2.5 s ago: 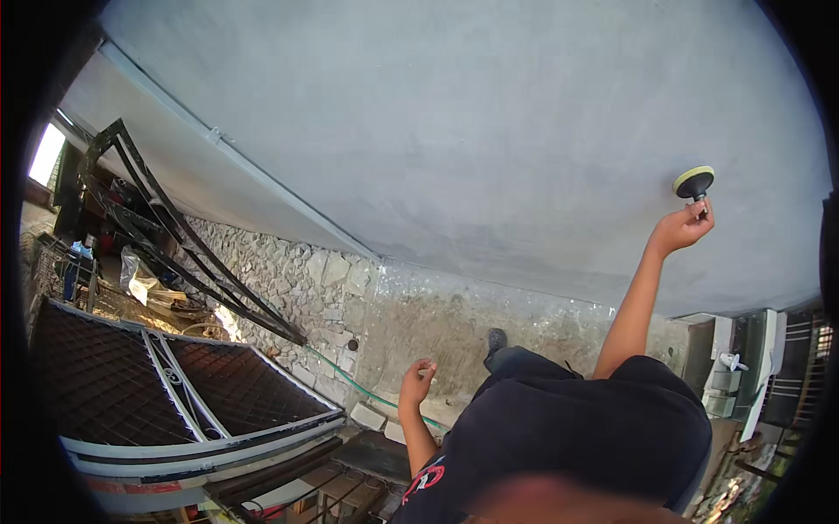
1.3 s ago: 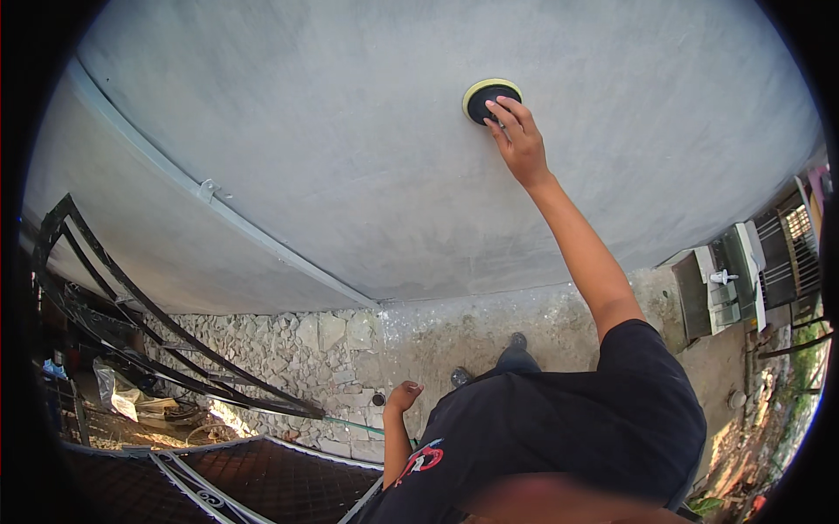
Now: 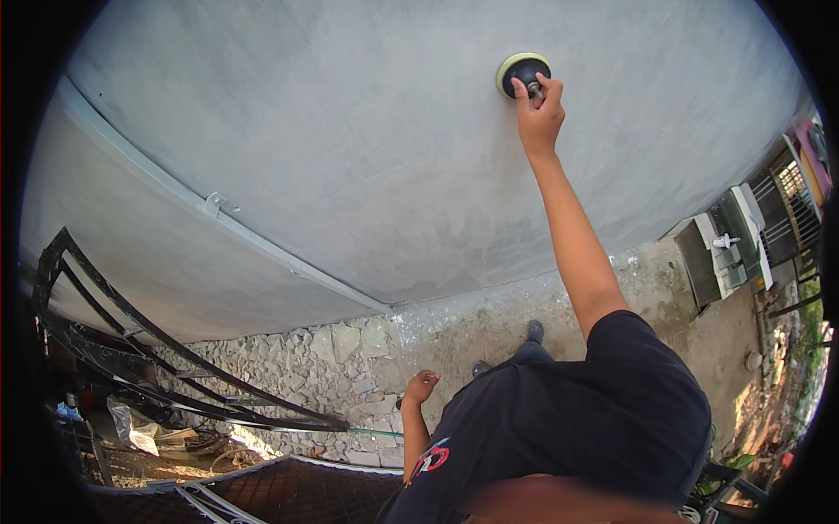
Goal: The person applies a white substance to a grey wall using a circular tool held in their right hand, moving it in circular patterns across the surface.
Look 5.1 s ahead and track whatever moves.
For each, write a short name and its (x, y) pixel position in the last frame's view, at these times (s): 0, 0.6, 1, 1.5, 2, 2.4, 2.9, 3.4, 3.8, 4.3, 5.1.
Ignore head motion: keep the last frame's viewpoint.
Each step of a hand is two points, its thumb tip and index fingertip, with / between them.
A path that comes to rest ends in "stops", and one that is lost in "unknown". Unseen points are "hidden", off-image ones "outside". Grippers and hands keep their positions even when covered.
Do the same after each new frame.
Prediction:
round black and yellow sanding pad: (524, 76) (499, 87) (502, 91) (488, 89) (457, 101) (466, 89) (469, 85) (430, 115) (430, 127) (428, 130) (452, 128)
left hand: (438, 375)/(431, 375) (443, 375)/(437, 373) (446, 376)/(438, 374) (446, 378)/(438, 376) (443, 371)/(435, 368) (440, 375)/(432, 372) (437, 377)/(429, 373) (440, 376)/(432, 372) (439, 377)/(432, 374) (437, 377)/(429, 374) (457, 340)/(451, 329)
right hand: (512, 83)/(537, 81) (487, 101)/(505, 85) (490, 103)/(505, 88) (482, 97)/(500, 84) (456, 115)/(465, 98) (467, 93)/(480, 79) (460, 91)/(479, 77) (427, 133)/(437, 112) (430, 144)/(435, 126) (434, 148)/(429, 133) (452, 141)/(461, 125)

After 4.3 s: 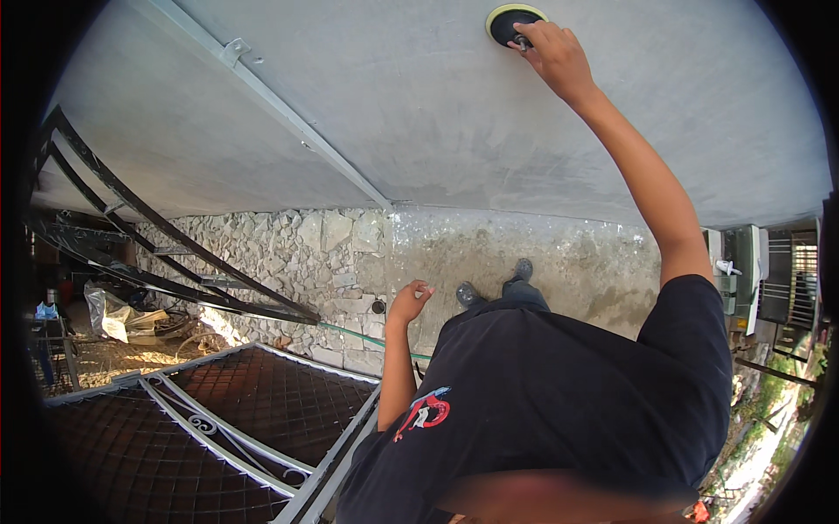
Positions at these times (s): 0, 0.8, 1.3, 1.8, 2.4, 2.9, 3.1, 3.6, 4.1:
round black and yellow sanding pad: (516, 26) (542, 34) outside (587, 43) (620, 63) (643, 76) (610, 63) (609, 64) (595, 60)
left hand: (432, 290)/(424, 284) (473, 256)/(468, 242) (472, 267)/(466, 254) (545, 185)/(533, 161) (574, 249)/(568, 233) (577, 217)/(572, 200) (591, 178)/(585, 148) (617, 100)/(606, 72) (597, 77)/(603, 66)
right hand: (517, 46)/(518, 29) (537, 47)/(553, 35) (577, 7)/(598, 0) (580, 59)/(591, 44) (604, 73)/(624, 67) (629, 83)/(647, 80) (605, 82)/(618, 66) (616, 93)/(606, 61) (616, 167)/(610, 158)

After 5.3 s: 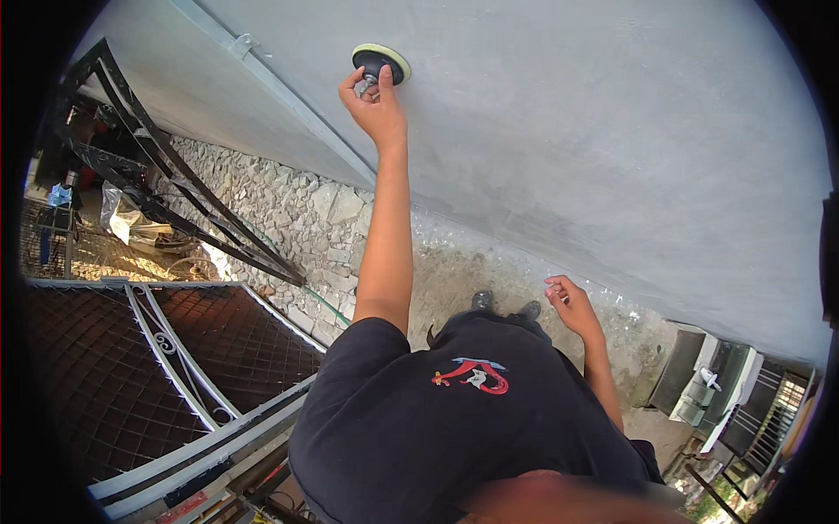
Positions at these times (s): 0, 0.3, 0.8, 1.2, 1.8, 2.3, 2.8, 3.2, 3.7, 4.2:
round black and yellow sanding pad: (380, 64) (361, 67) (330, 69) (314, 73) (364, 84) (370, 89) (384, 93) (361, 104) (340, 120) (321, 86)
left hand: (381, 66)/(358, 71) (366, 70)/(344, 75) (330, 68)/(314, 80) (316, 72)/(304, 83) (359, 84)/(346, 93) (356, 87)/(353, 99) (368, 98)/(374, 109) (333, 111)/(345, 112) (336, 122)/(345, 112) (303, 92)/(305, 100)

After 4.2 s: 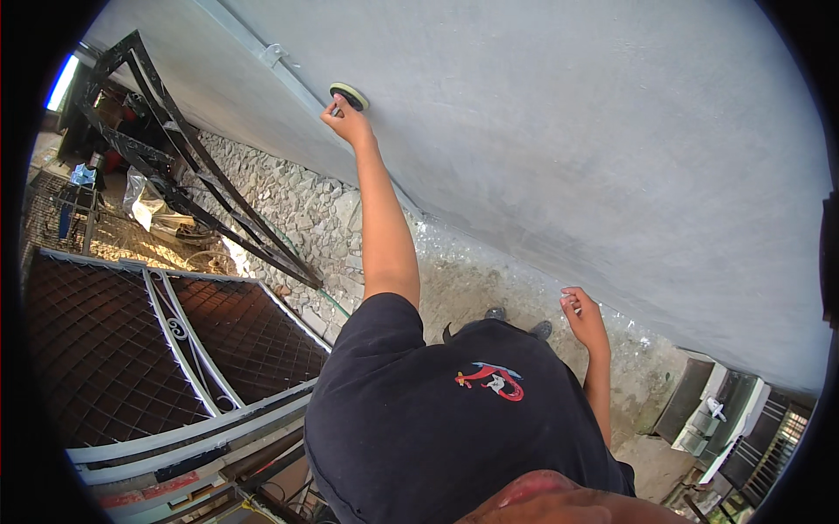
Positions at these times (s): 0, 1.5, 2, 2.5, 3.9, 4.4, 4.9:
round black and yellow sanding pad: (349, 97) (343, 93) (333, 99) (351, 89) (441, 116) (514, 146) (535, 151)
left hand: (331, 101)/(333, 108) (331, 95)/(333, 102) (326, 97)/(330, 105) (342, 88)/(342, 97) (430, 122)/(424, 127) (510, 152)/(503, 154) (535, 153)/(515, 155)
right hand: (564, 301)/(565, 293) (568, 308)/(570, 300) (564, 307)/(566, 298) (558, 316)/(561, 306) (641, 382)/(641, 375) (634, 385)/(634, 378) (640, 353)/(641, 341)

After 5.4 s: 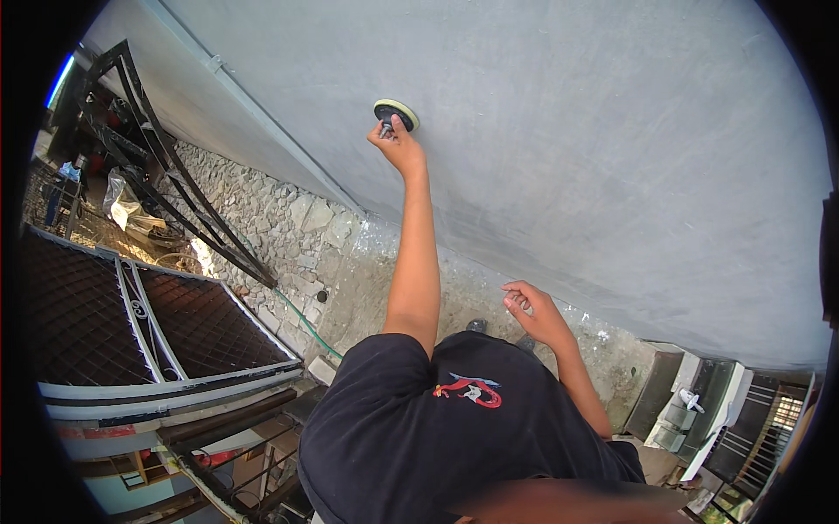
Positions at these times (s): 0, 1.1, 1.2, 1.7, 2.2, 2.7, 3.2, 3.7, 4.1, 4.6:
round black and yellow sanding pad: (396, 115) (426, 125) (414, 121) (395, 124) (352, 118) (341, 130) (341, 135) (344, 137) (366, 147) (384, 148)
left hand: (400, 119)/(389, 125) (416, 124)/(411, 135) (406, 122)/(402, 133) (386, 124)/(386, 135) (344, 118)/(350, 129) (335, 126)/(345, 138) (333, 134)/(345, 143) (335, 135)/(347, 145) (363, 141)/(371, 151) (375, 146)/(385, 158)
right hand: (508, 303)/(506, 289) (523, 298)/(523, 287) (521, 299)/(520, 287) (529, 300)/(529, 289) (534, 309)/(534, 299) (536, 303)/(536, 294) stops

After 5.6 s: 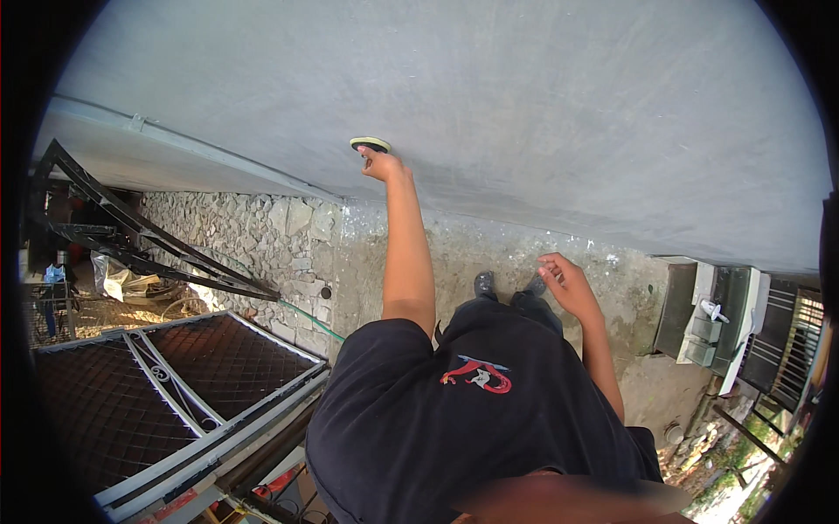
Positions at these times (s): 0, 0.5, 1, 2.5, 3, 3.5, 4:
round black and yellow sanding pad: (370, 145) (374, 143) (615, 210) hidden hidden hidden hidden
left hand: (367, 142)/(383, 149) (369, 140)/(384, 149) (605, 225)/(609, 212) (504, 276)/(496, 277) (491, 284)/(484, 287) (496, 283)/(489, 286) (487, 289)/(482, 292)
right hand: (545, 272)/(545, 262) (549, 269)/(549, 257) (629, 266)/(641, 244) unknown

